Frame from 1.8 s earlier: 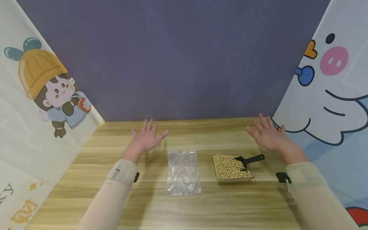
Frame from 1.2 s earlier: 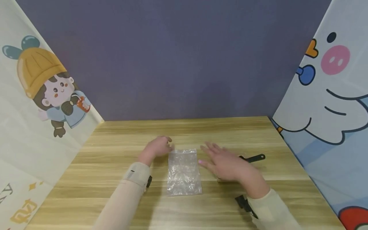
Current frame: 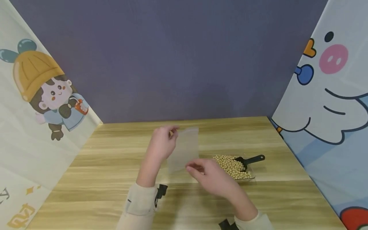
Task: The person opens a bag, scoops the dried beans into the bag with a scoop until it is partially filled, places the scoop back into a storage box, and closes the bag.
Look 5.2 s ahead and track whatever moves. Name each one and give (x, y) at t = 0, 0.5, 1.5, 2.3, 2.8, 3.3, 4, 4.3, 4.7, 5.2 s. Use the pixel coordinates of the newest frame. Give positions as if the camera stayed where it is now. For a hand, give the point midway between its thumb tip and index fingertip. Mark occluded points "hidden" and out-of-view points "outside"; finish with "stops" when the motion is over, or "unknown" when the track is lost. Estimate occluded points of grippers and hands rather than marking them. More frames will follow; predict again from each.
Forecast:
clear plastic zip bag: (184, 151) (198, 145) (195, 151) (200, 176) (201, 179) (202, 177) (200, 170) (202, 172) (198, 167) (194, 168)
left hand: (180, 131) (199, 155) (200, 160) (205, 165) (204, 165) (202, 164) (185, 165) (201, 159) (203, 162) (201, 163)
right hand: (186, 168) (198, 149) (198, 161) (205, 169) (205, 167) (207, 166) (217, 165) (214, 166) (212, 168) (211, 166)

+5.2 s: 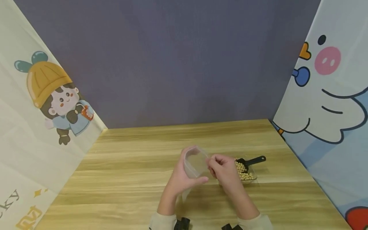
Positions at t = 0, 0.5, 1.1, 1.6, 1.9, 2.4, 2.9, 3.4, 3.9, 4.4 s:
clear plastic zip bag: (195, 166) (185, 166) (191, 164) (188, 163) (189, 164) (190, 165) (190, 164) (198, 166) (198, 167) (195, 166)
black plastic scoop: (248, 163) (248, 163) (249, 154) (255, 159) (248, 163) (241, 163) (245, 158) (229, 146) (227, 145) (257, 158)
left hand: (203, 163) (189, 155) (196, 153) (194, 153) (195, 155) (196, 156) (197, 156) (205, 159) (205, 161) (201, 159)
right hand: (212, 166) (255, 159) (259, 153) (267, 159) (261, 164) (250, 164) (260, 159) (244, 145) (243, 142) (269, 155)

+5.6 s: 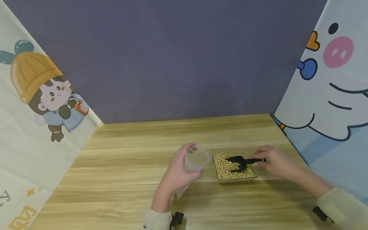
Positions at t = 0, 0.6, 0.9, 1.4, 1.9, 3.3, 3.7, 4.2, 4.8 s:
black plastic scoop: (243, 162) (249, 155) (240, 143) (222, 148) (229, 144) (244, 168) (248, 167) (248, 149) (229, 138)
right hand: (253, 163) (264, 156) (255, 143) (237, 146) (247, 137) (254, 170) (262, 168) (265, 149) (244, 136)

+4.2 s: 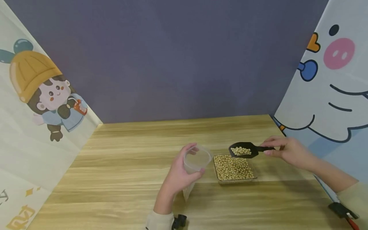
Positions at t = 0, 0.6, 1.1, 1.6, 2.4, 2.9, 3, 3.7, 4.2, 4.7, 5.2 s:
black plastic scoop: (248, 150) (229, 139) (220, 145) (222, 144) (252, 150) (246, 156) (246, 157) (241, 163) (245, 161) (241, 139) (225, 142)
right hand: (265, 150) (245, 137) (235, 141) (237, 138) (265, 145) (257, 153) (255, 155) (250, 164) (257, 162) (256, 139) (238, 139)

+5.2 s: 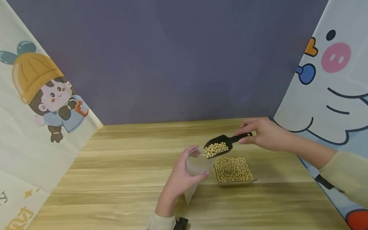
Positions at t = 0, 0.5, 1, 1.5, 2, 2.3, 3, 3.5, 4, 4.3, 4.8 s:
black plastic scoop: (225, 144) (221, 146) (223, 144) (255, 152) (253, 165) (246, 169) (238, 172) (239, 171) (245, 154) (239, 140) (224, 144)
right hand: (238, 140) (235, 143) (237, 138) (267, 147) (264, 162) (257, 169) (247, 175) (250, 172) (258, 154) (255, 140) (238, 142)

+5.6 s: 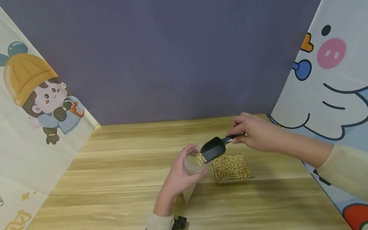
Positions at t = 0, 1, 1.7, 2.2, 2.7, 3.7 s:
black plastic scoop: (219, 146) (251, 149) (241, 156) (235, 158) (241, 159) (230, 136)
right hand: (231, 142) (263, 146) (251, 154) (244, 158) (251, 158) (244, 133)

